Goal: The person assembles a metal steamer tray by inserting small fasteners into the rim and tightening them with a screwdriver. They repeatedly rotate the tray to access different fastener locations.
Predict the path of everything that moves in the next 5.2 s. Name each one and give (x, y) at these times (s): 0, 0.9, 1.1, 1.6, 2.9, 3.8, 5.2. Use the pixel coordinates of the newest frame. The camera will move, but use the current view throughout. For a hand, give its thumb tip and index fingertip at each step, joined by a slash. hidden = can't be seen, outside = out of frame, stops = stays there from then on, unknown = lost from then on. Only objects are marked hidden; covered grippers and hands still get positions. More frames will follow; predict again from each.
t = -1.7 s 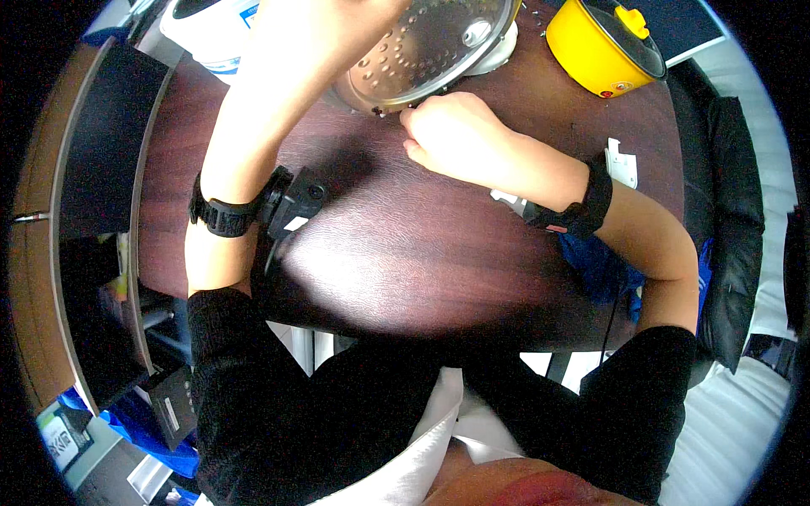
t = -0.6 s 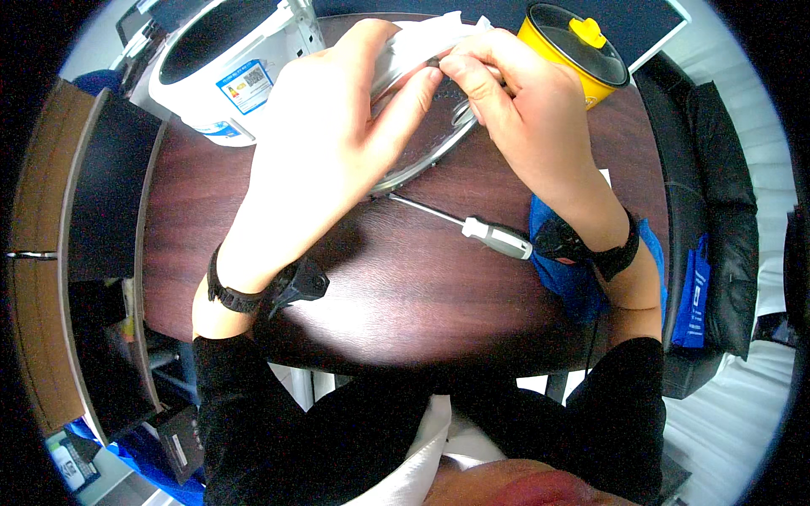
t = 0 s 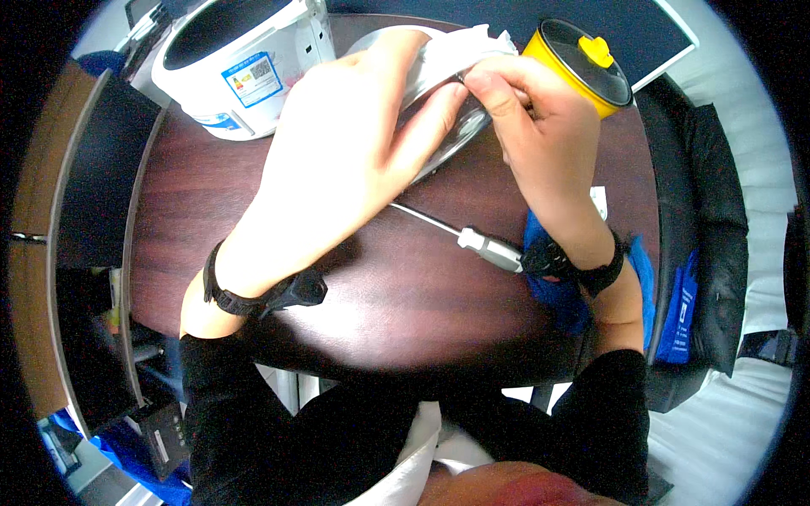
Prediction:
metal steamer tray with white rim: (424, 95) (437, 88) (441, 86) (448, 80) (464, 88) stops
small dark screw: (462, 78) (470, 89) (471, 90) (471, 88) (484, 96) (485, 100) hidden
left hand: (455, 92)/(433, 49) (455, 104)/(435, 61) (458, 104)/(436, 62) (456, 105)/(435, 62) (454, 127)/(442, 68) (451, 130)/(446, 71) (455, 128)/(451, 67)
right hand: (465, 79)/(465, 75) (477, 95)/(487, 85) (478, 93)/(488, 82) (483, 86)/(462, 142) (484, 105)/(494, 103) (473, 110)/(493, 111) (486, 107)/(487, 132)

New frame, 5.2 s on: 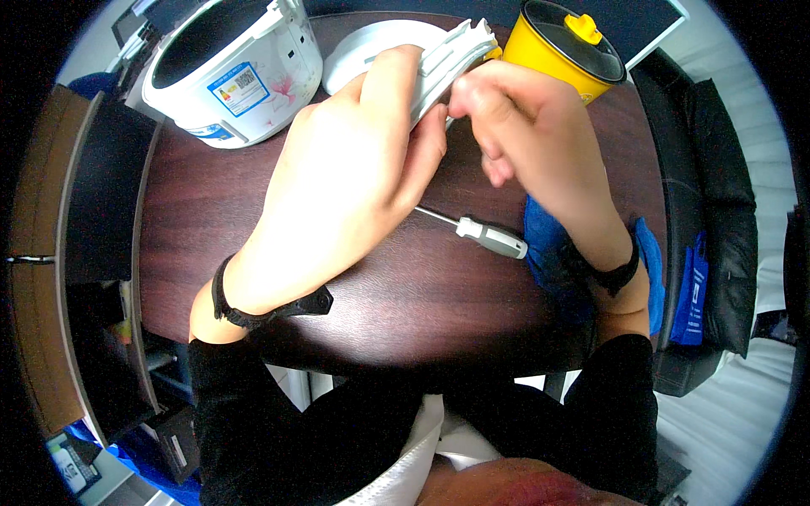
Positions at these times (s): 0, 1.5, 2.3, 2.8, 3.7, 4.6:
metal steamer tray with white rim: (437, 76) (428, 91) (450, 88) (442, 130) (440, 129) (435, 145)
left hand: (431, 114)/(419, 54) (398, 39)/(379, 24) (357, 34)/(353, 46) (417, 81)/(391, 64) (410, 78)/(382, 65) (425, 133)/(426, 79)
right hand: (459, 89)/(465, 115) (516, 29)/(508, 19) (506, 35)/(508, 31) (488, 63)/(474, 39) (537, 151)/(534, 139) (452, 132)/(467, 116)

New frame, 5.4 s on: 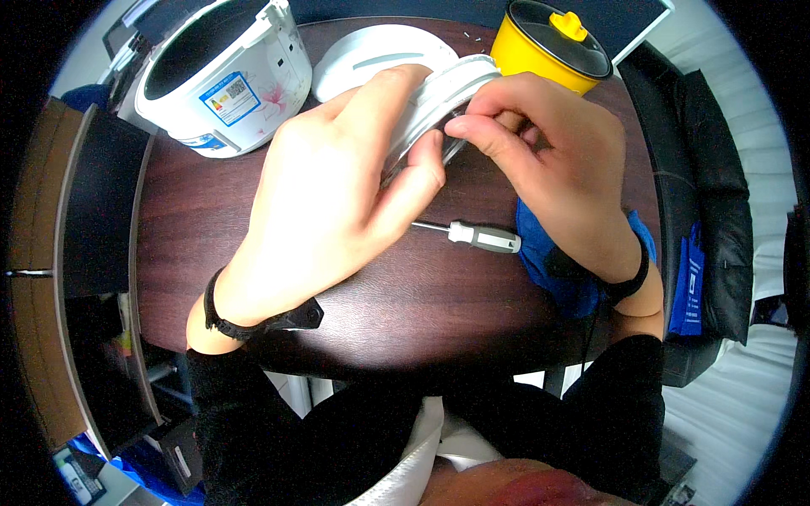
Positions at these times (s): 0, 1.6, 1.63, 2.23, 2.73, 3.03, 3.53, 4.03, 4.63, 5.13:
metal steamer tray with white rim: (428, 114) (446, 102) (446, 102) (454, 103) (455, 102) (457, 102) (456, 112) stops
left hand: (428, 142)/(427, 81) (433, 149)/(428, 79) (433, 148)/(428, 78) (437, 156)/(442, 85) (441, 158)/(441, 83) (442, 158)/(441, 84) (439, 152)/(440, 86) (429, 147)/(441, 80) (426, 143)/(449, 73) (429, 144)/(450, 75)
right hand: (459, 126)/(472, 110) (464, 115)/(454, 137) (463, 116)/(455, 134) (458, 138)/(469, 126) (461, 129)/(461, 156) (463, 133)/(471, 132) (461, 141)/(465, 121) stops

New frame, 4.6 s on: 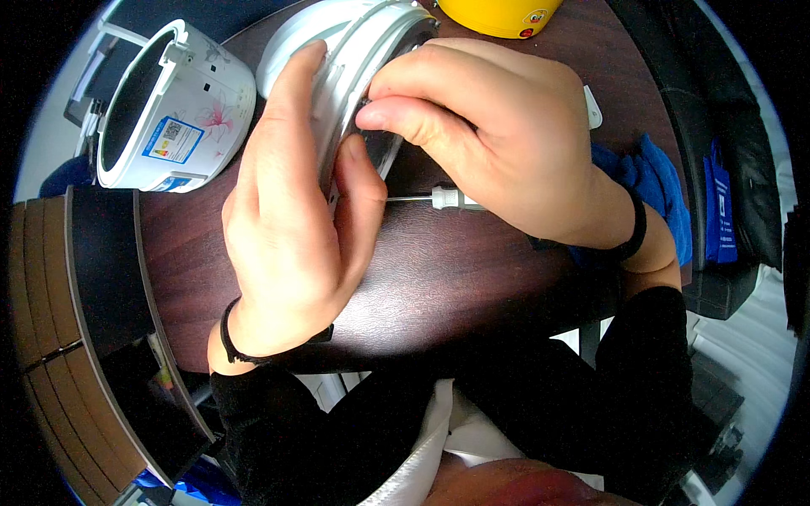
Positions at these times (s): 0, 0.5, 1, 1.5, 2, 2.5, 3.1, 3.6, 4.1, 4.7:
metal steamer tray with white rim: (352, 89) (355, 89) (357, 91) (352, 85) (355, 85) (371, 20) outside outside outside (385, 11)
small dark screw: (364, 101) (369, 101) (373, 100) (375, 99) (378, 97) (389, 48) (399, 9) (401, 5) hidden hidden
left hand: (334, 132)/(319, 44) (339, 131)/(322, 45) (341, 135)/(323, 49) (343, 138)/(319, 50) (346, 138)/(320, 52) (359, 51)/outside (388, 29)/outside (387, 29)/outside (387, 28)/outside (384, 32)/outside
right hand: (372, 119)/(376, 94) (375, 114)/(378, 89) (375, 119)/(378, 94) (371, 116)/(377, 96) (378, 116)/(381, 91) (378, 30)/(386, 15) (404, 3)/(405, 23) (408, 2)/(400, 30) (402, 16)/(410, 13) (398, 17)/(408, 10)

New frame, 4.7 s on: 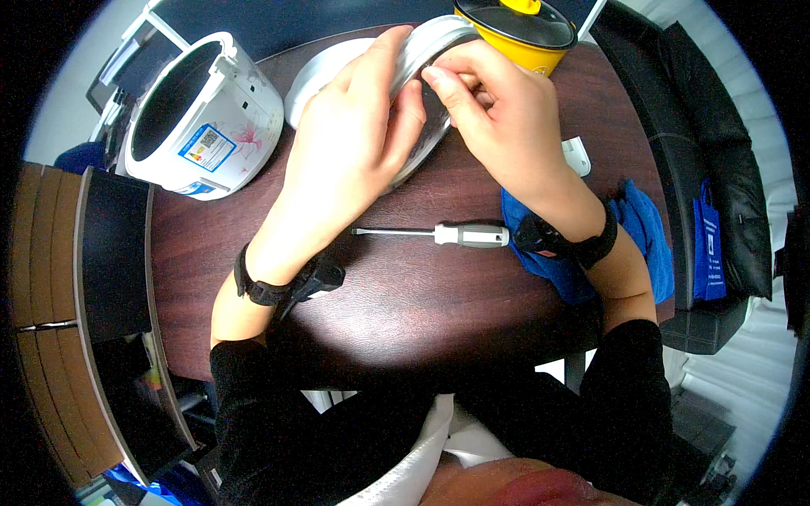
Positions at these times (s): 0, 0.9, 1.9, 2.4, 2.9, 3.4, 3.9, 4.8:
metal steamer tray with white rim: (418, 70) (420, 65) (425, 63) (428, 63) stops
left hand: (414, 87)/(404, 33) (417, 98)/(405, 40) (419, 102)/(402, 41) (418, 105)/(418, 44) (423, 102)/(403, 43) (419, 107)/(412, 45) (425, 106)/(409, 49) (423, 106)/(408, 40)
right hand: (427, 76)/(434, 70) (432, 82)/(436, 82) (431, 85)/(437, 78) (437, 79)/(438, 89) (434, 78)/(438, 86) (434, 80)/(435, 75) (437, 80)/(437, 83) (437, 82)/(447, 93)

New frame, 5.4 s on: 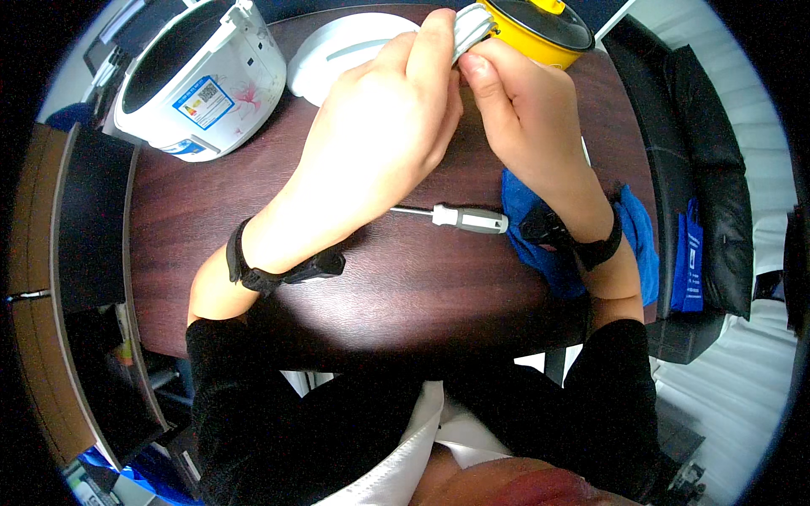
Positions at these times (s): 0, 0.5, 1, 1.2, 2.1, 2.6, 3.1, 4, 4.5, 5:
left hand: (447, 83)/(446, 12) (429, 74)/(440, 1) (429, 72)/outside (426, 73)/outside (435, 86)/(435, 13) (440, 86)/(440, 11) (440, 85)/(440, 13) (431, 67)/outside (444, 73)/(464, 14) (451, 69)/(468, 13)
right hand: (464, 58)/(467, 66) (466, 55)/(460, 64) (457, 56)/(459, 63) (456, 57)/(464, 61) (470, 55)/(458, 100) (466, 65)/(477, 71) (463, 60)/(462, 76) (456, 60)/(469, 49) (462, 63)/(469, 46) (475, 52)/(460, 73)

